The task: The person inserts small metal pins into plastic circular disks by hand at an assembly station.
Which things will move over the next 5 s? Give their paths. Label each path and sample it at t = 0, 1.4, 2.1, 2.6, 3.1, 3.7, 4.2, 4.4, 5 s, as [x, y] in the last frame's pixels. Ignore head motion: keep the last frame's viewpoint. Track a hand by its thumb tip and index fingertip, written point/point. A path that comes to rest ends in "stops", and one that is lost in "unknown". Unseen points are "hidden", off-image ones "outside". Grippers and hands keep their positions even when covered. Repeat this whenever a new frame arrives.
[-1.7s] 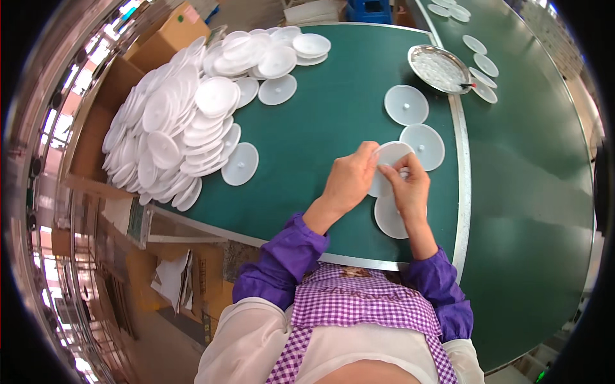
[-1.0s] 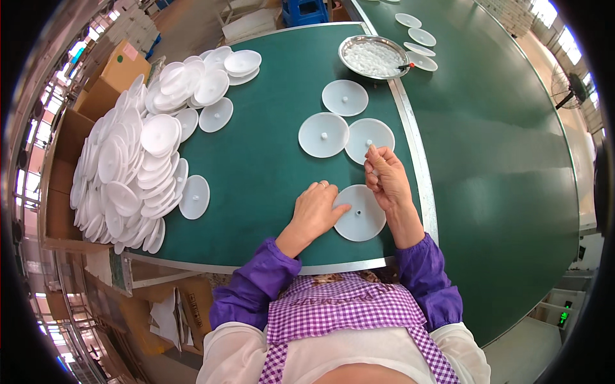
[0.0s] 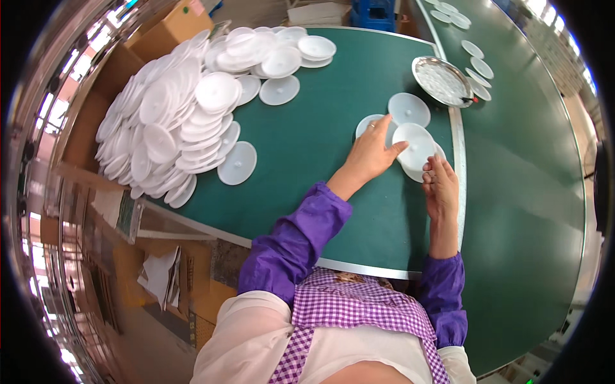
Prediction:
white plastic disk: [413, 146] [425, 141] stops
white plastic disk: [237, 162] [341, 181] [371, 144] stops
white plastic disk: hidden hidden hidden hidden [240, 177] [345, 203] [366, 197] [375, 200] [422, 143]
white plastic disk: hidden hidden hidden hidden hidden [326, 122] [326, 122] [326, 122] [337, 109]
left hand: [396, 140]/[387, 121] [331, 181]/[330, 171] [251, 164]/[254, 164] [210, 156]/[219, 159] [272, 164]/[279, 162] [351, 221]/[358, 217] [354, 208]/[357, 201] [360, 208]/[362, 199] [331, 107]/[316, 94]
right hand: [433, 155]/[428, 161] [339, 181]/[351, 183] [343, 233]/[349, 231] [353, 222]/[358, 227] [367, 201]/[362, 205] [398, 183]/[393, 181] [369, 204]/[373, 207] [372, 203]/[379, 205] [413, 177]/[404, 180]

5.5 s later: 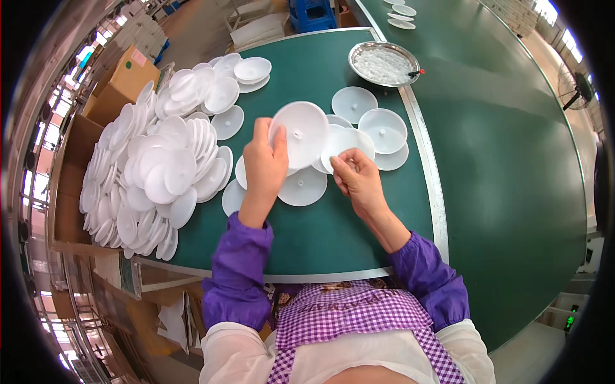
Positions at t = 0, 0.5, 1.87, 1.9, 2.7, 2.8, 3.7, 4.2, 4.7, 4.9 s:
white plastic disk: [299, 135] [325, 160] [347, 159] [348, 159] [358, 155] [361, 145] [349, 90] stops
white plastic disk: [278, 159] [278, 159] [278, 159] [278, 159] [278, 159] [278, 159] [284, 171] [329, 187] [333, 112] [333, 112]
white plastic disk: [302, 185] [302, 185] [302, 185] [302, 185] [302, 185] [302, 185] [302, 185] [302, 185] [302, 185] [316, 205]
left hand: [281, 126]/[275, 125] [313, 145]/[308, 143] [341, 143]/[337, 142] [341, 144]/[338, 143] [351, 140]/[349, 138] [351, 127]/[346, 124] [282, 145]/[274, 145] [321, 160]/[317, 159] [312, 140]/[302, 129] [308, 187]/[299, 175]
right hand: [333, 158]/[331, 163] [322, 154]/[329, 156] [347, 157]/[358, 157] [347, 157]/[358, 157] [352, 151]/[364, 153] [358, 144]/[368, 149] [336, 171]/[337, 173] [319, 185]/[332, 182] [362, 153]/[357, 151] [344, 162]/[341, 162]

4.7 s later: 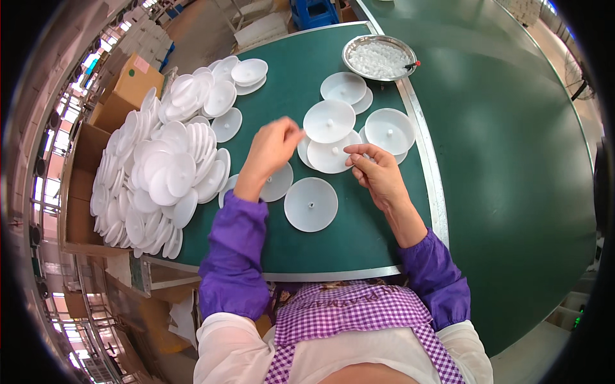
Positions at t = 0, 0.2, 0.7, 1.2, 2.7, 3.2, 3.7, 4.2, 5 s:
white plastic disk: [310, 204] [306, 207] [298, 197] [333, 136] [333, 112] stops
white plastic disk: [275, 181] [275, 181] [275, 181] [275, 181] [356, 121] [349, 120] stops
white plastic disk: [229, 193] [229, 193] [229, 193] [229, 193] [235, 206] [269, 200] [287, 196] [299, 194] [372, 117]
left hand: [304, 140]/[295, 129] [303, 187]/[293, 175] [304, 174]/[297, 175] [312, 119]/[303, 111] [241, 192]/[246, 180] [262, 182]/[256, 182] [278, 180]/[271, 182] [287, 177]/[282, 180] [212, 222]/[192, 210]
right hand: [353, 151]/[348, 149] [335, 161]/[332, 161] [311, 193]/[323, 188] [346, 153]/[346, 157] [344, 124]/[341, 128] [295, 189]/[293, 193] [297, 196]/[303, 196] [298, 193]/[310, 190] [319, 157]/[311, 151]

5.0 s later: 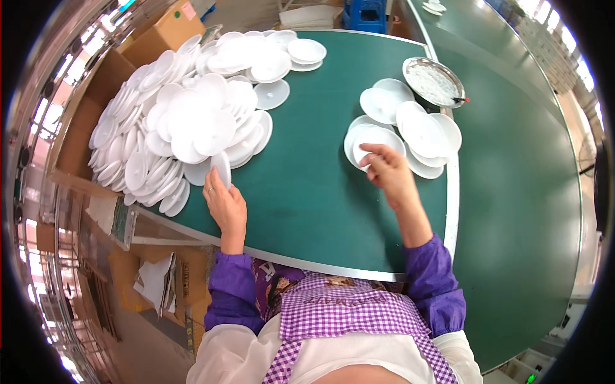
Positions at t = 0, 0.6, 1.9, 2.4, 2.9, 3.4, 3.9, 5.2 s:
white plastic disk: [221, 171] [298, 189] [390, 210] [429, 199] stops
white plastic disk: hidden [308, 194] [308, 194] [308, 194] [332, 205] [355, 211] [368, 216] [387, 196]
white plastic disk: hidden [306, 106] [306, 106] [306, 106] [306, 106] [306, 106] [306, 106] [287, 159]
small stack of white plastic disks: hidden [297, 128] [297, 128] [297, 128] [297, 128] [297, 128] [297, 128] [309, 168]
left hand: [230, 186]/[214, 168] [284, 186]/[281, 175] [382, 197]/[382, 194] [379, 197]/[379, 175] [321, 188]/[313, 184] [345, 193]/[339, 191] [358, 196]/[354, 196] [313, 196]/[318, 185]
right hand: [368, 155]/[361, 147] [329, 181]/[326, 181] [387, 209]/[401, 214] [435, 195]/[426, 199] [370, 205]/[365, 213] [353, 211]/[359, 214] [365, 216]/[372, 217] [368, 200]/[363, 199]

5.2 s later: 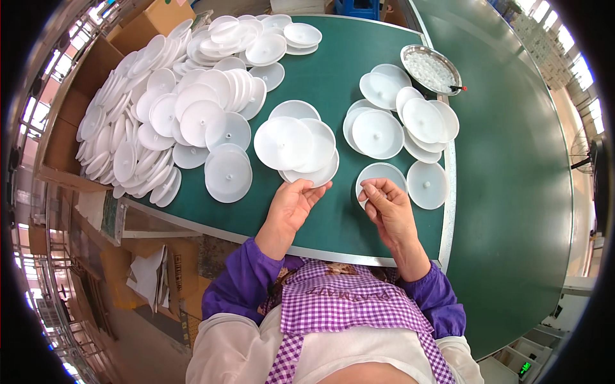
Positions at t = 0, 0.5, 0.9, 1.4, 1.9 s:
white plastic disk: [283, 143] [288, 145] [323, 159] [365, 184] [404, 177]
left hand: [310, 181]/[314, 170] [269, 151]/[254, 162] [305, 152]/[301, 155] [349, 176]/[344, 179] [393, 173]/[382, 164]
right hand: [368, 184]/[362, 183] [367, 179]/[361, 182] [361, 179]/[361, 181] [361, 190]/[368, 189] [399, 178]/[405, 185]

